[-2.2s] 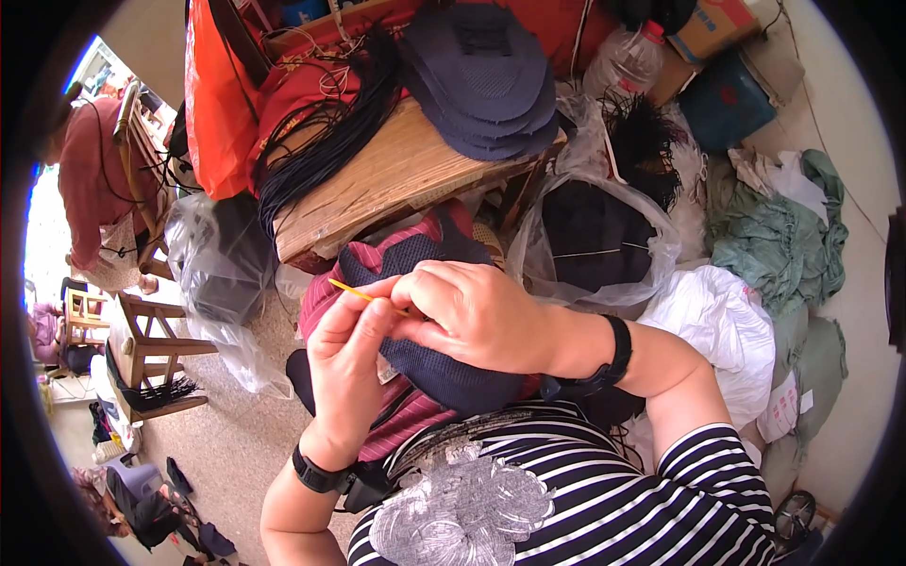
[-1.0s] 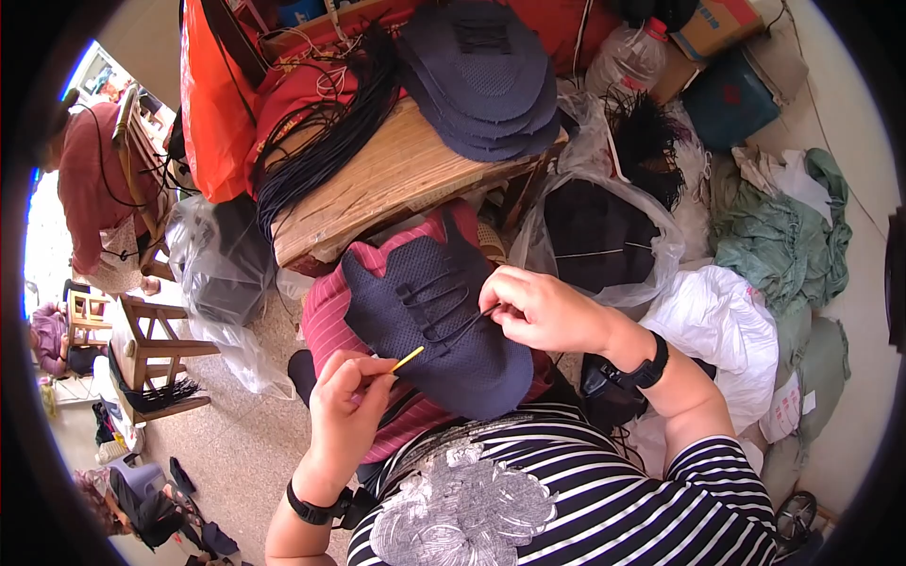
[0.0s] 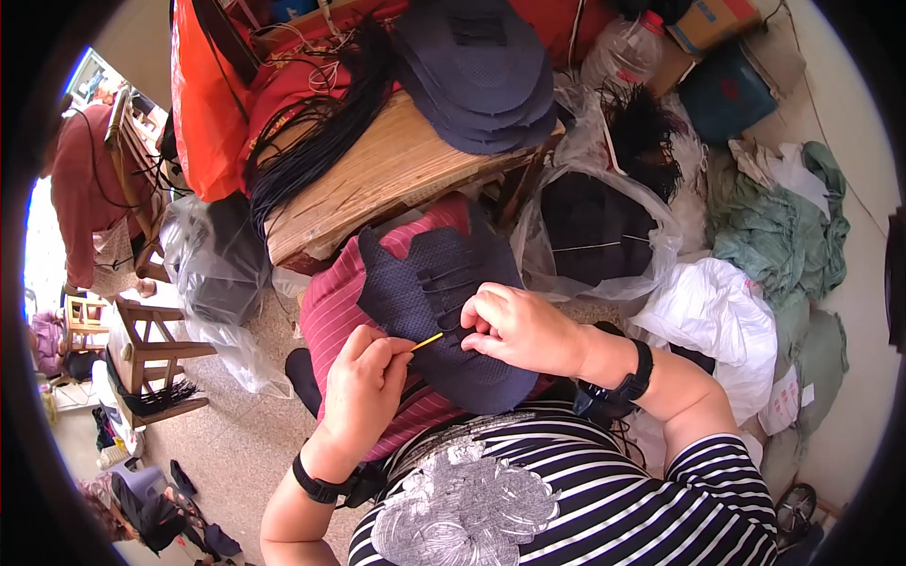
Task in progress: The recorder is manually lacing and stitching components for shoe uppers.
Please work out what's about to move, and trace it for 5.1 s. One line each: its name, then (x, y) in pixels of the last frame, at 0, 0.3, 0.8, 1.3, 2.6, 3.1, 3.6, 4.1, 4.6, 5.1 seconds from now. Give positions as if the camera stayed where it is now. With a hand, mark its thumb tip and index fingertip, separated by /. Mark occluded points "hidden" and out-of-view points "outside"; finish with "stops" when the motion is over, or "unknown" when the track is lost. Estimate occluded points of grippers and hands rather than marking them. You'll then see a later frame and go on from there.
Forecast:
yellow lacing needle: (425, 342) (431, 337) (449, 330) (456, 328) (488, 294) (549, 240) (533, 245) (552, 237) (565, 239) (543, 228)
black shoelace: (450, 311) (451, 313) (450, 308) (448, 303) (454, 310) (466, 297) (469, 293) (473, 300) (464, 305) (461, 304)
left hand: (403, 355)/(407, 347) (413, 346)/(418, 340) (432, 345)/(428, 338) (438, 367)/(422, 335) (432, 368)/(434, 345) (438, 361)/(428, 342) (448, 363)/(446, 350) (445, 352)/(430, 344) (431, 355)/(395, 295) (419, 355)/(374, 289)
right hand: (466, 345)/(472, 325) (464, 346)/(470, 318) (459, 346)/(468, 320) (484, 322)/(495, 311) (471, 321)/(453, 305) (519, 261)/(517, 261) (507, 265)/(497, 265) (526, 253)/(513, 255) (542, 247)/(533, 248) (517, 235)/(508, 238)

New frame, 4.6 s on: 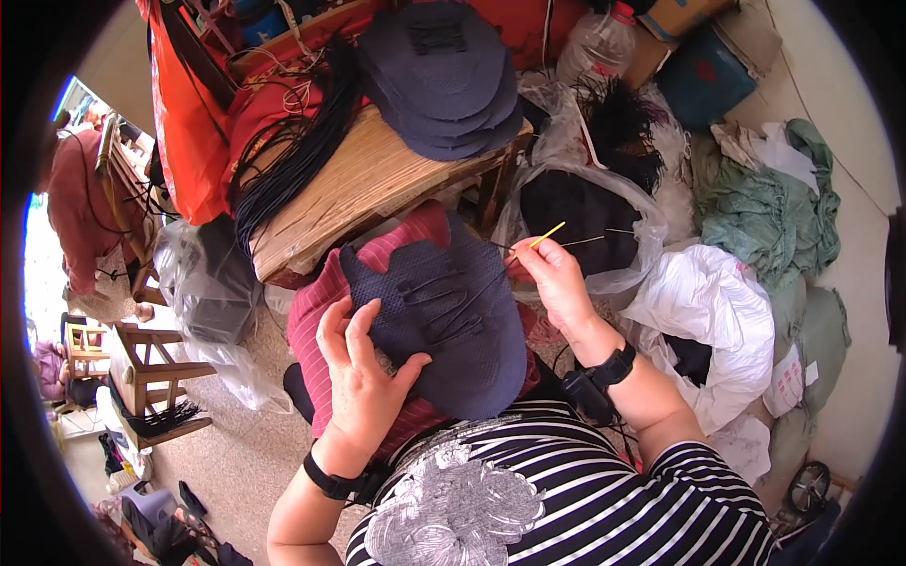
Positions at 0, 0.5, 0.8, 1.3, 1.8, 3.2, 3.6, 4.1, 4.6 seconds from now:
navy knit shoe upper: (444, 320) (444, 325) (399, 321) (402, 316) (398, 317) stops
yellow lacing needle: (544, 236) (520, 227) (484, 207) (536, 206) (479, 213) (418, 301) (402, 308) (403, 313) (393, 349)
black shoelace: (447, 308) (445, 308) (404, 305) (406, 299) (394, 303) (401, 293) (395, 296) (395, 296) (398, 310)
left hand: (416, 359)/(374, 303) (404, 360)/(354, 298) (342, 341)/(304, 293) (390, 367)/(375, 329) (391, 385)/(386, 365) (416, 376)/(413, 328) (392, 339)/(383, 314) (389, 330)/(374, 326) (388, 376)/(372, 376)
right hand: (520, 246)/(512, 248) (495, 237)/(486, 240) (455, 224)/(451, 223) (506, 218)/(498, 217) (473, 242)/(460, 231) (453, 301)/(454, 294) (429, 301)/(438, 300) (405, 279)/(432, 293) (403, 287)/(431, 285)

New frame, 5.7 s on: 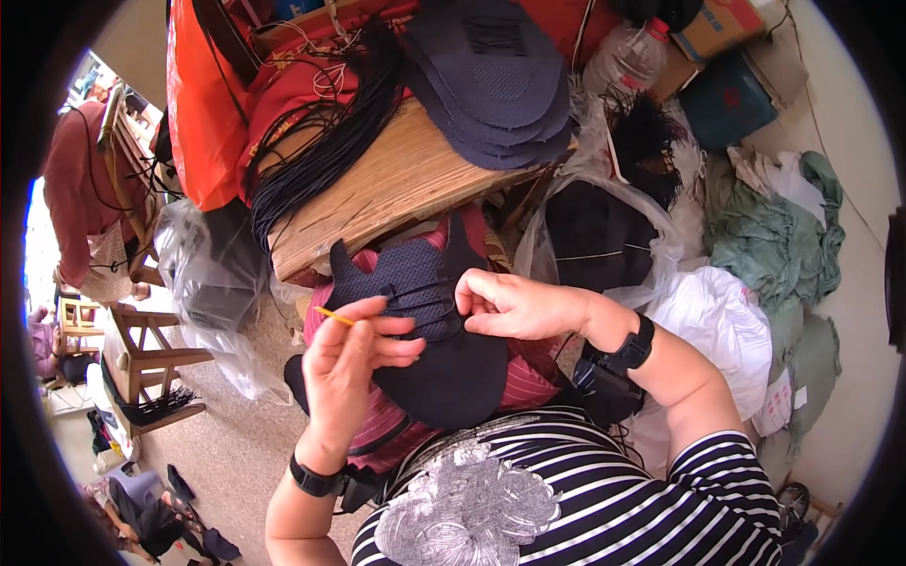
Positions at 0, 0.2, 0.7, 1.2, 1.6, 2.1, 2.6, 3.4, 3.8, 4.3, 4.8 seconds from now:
navy knit shoe upper: (429, 328) (429, 329) (434, 328) (443, 332) (440, 334) (440, 333) (442, 333) (440, 337) (449, 332) stops
yellow lacing needle: (338, 317) (344, 337) (367, 333) (398, 323) (401, 337) (405, 342) (404, 335) (413, 323) (414, 323) (447, 305) (453, 294)
black shoelace: (425, 313) (421, 314) (425, 316) (437, 322) (434, 324) (429, 324) (432, 324) (431, 330) (442, 329) (444, 335) (447, 322)
left hand: (358, 320)/(377, 300) (341, 333)/(362, 317) (383, 340)/(379, 324) (396, 358)/(387, 346) (397, 371)/(389, 365) (397, 372)/(393, 368) (385, 362)/(386, 353) (391, 339)/(396, 329) (414, 344)/(396, 329) (426, 337)/(397, 332) (421, 336)/(399, 330)
right hand: (466, 330)/(467, 311) (467, 327)/(468, 313) (445, 317)/(481, 306) (466, 323)/(460, 303) (470, 326)/(445, 302) (447, 331)/(435, 313) (456, 326)/(434, 308) (451, 330)/(430, 307) (449, 311)/(450, 301) (439, 312)/(467, 308) (455, 297)/(471, 300)

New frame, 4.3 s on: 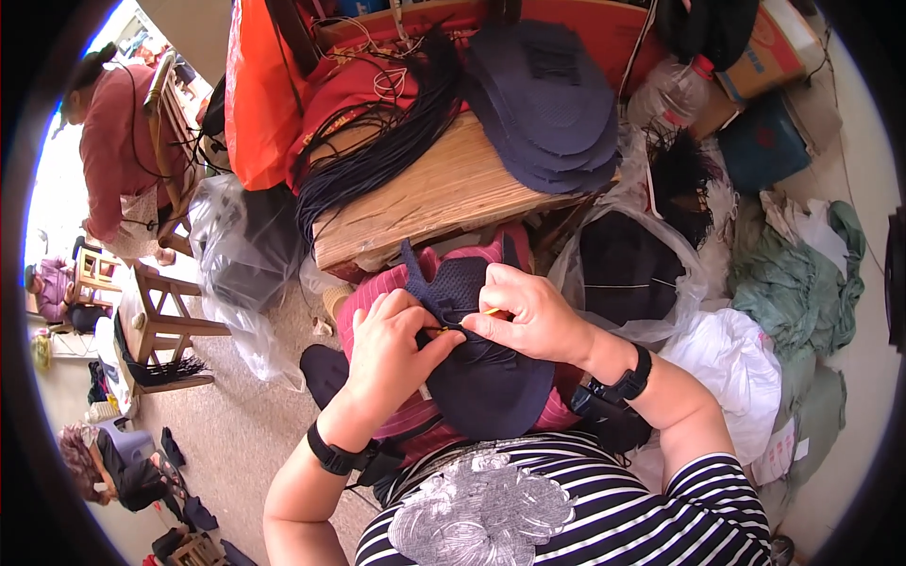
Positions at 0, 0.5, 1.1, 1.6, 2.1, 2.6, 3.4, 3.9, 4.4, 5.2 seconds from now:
yellow lacing needle: (481, 314) (489, 305) (494, 293) (498, 294) (507, 296) (516, 290) (515, 284) (505, 272) (509, 286) (509, 303)
black shoelace: (474, 342) (480, 331) (472, 334) (477, 333) (476, 333) (472, 333) (480, 328) (488, 324) stops
left hand: (455, 343)/(428, 334) (451, 341)/(431, 333) (401, 312)/(397, 285) (420, 351)/(403, 317) (416, 349)/(414, 337) (457, 352)/(443, 299) (458, 351)/(447, 308) (464, 324)/(462, 296) (473, 353)/(482, 300) (474, 354)/(483, 300)
right hand: (473, 320)/(500, 320) (491, 307)/(505, 312) (486, 297)/(472, 304) (489, 297)/(473, 306) (496, 304)/(486, 306) (475, 311)/(477, 303) (496, 290)/(492, 280) (490, 294)/(488, 282) (520, 314)/(517, 300) (529, 320)/(530, 312)

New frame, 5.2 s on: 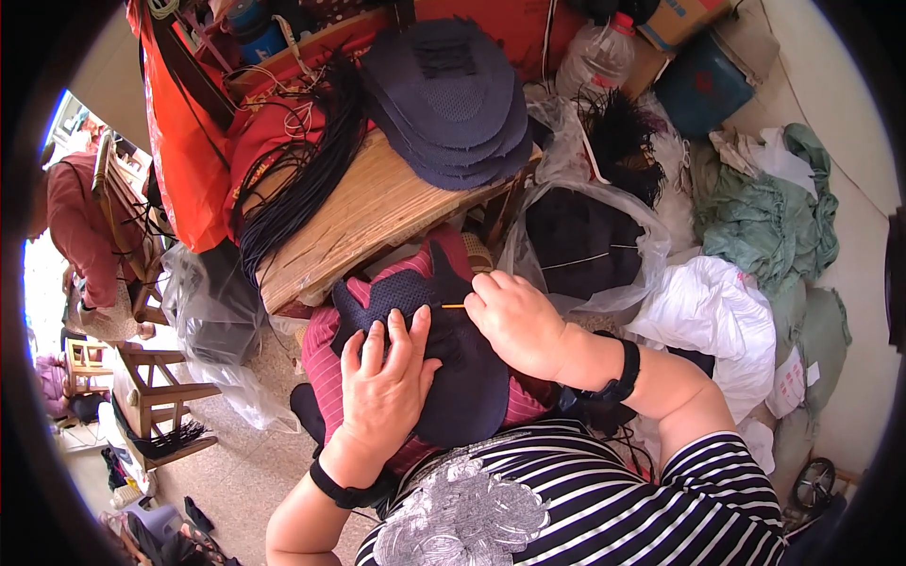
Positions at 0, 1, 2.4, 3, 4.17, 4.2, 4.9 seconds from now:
yellow lacing needle: (454, 307) (445, 308) (429, 308) (414, 327) (333, 352) (337, 347) (353, 322)
black shoelace: (440, 334) (436, 332) (434, 330) (422, 330) (413, 342) stops
left hand: (431, 364)/(424, 311) (424, 364)/(419, 319) (410, 326)/(396, 322) (407, 350)/(382, 356) (327, 365)/(332, 357) (332, 361)/(341, 355) (346, 341)/(352, 342)
right hand: (478, 319)/(478, 311) (477, 315)/(480, 309) (449, 318)/(440, 300) (428, 352)/(432, 303) (452, 283)/(449, 278) (452, 284)/(446, 278) (456, 271)/(458, 267)

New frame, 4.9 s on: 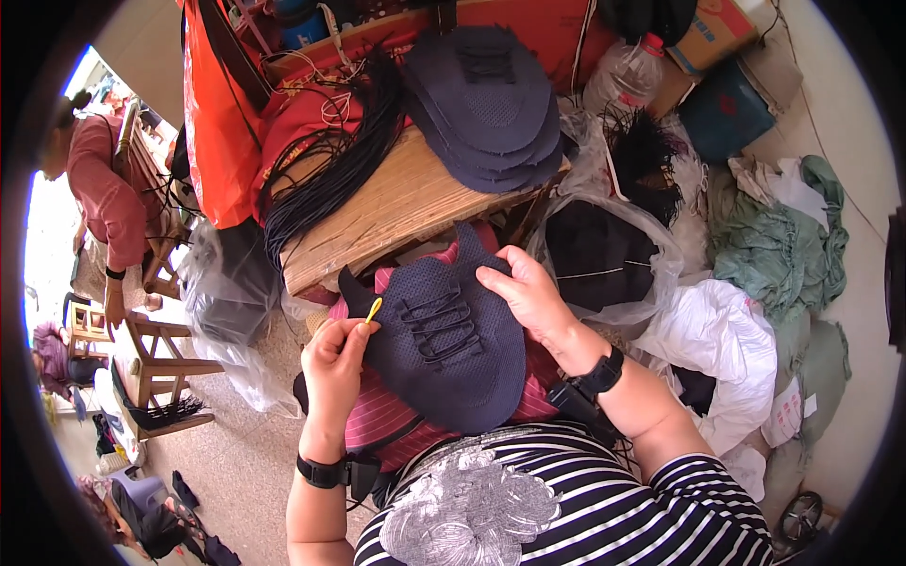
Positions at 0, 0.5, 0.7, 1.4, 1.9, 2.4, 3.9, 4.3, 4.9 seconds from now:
yellow lacing needle: (372, 311) (355, 342) (374, 351) (389, 383) (416, 370) (418, 361) (380, 340) (389, 341) (385, 348)
left hand: (363, 329)/(369, 332) (344, 356)/(347, 350) (366, 362)/(370, 357) (402, 377)/(395, 369) (422, 371)/(420, 367) (414, 367)/(414, 360) (388, 345)/(388, 341) (396, 341)/(388, 317) (395, 349)/(385, 320)
right hand: (478, 271)/(479, 268) (480, 284)/(486, 271) (469, 315)/(472, 306) (478, 333)/(478, 324) (465, 349)/(466, 341) (480, 341)/(481, 333) (469, 306)/(467, 305) (451, 325)/(454, 312) (466, 314)/(464, 298)

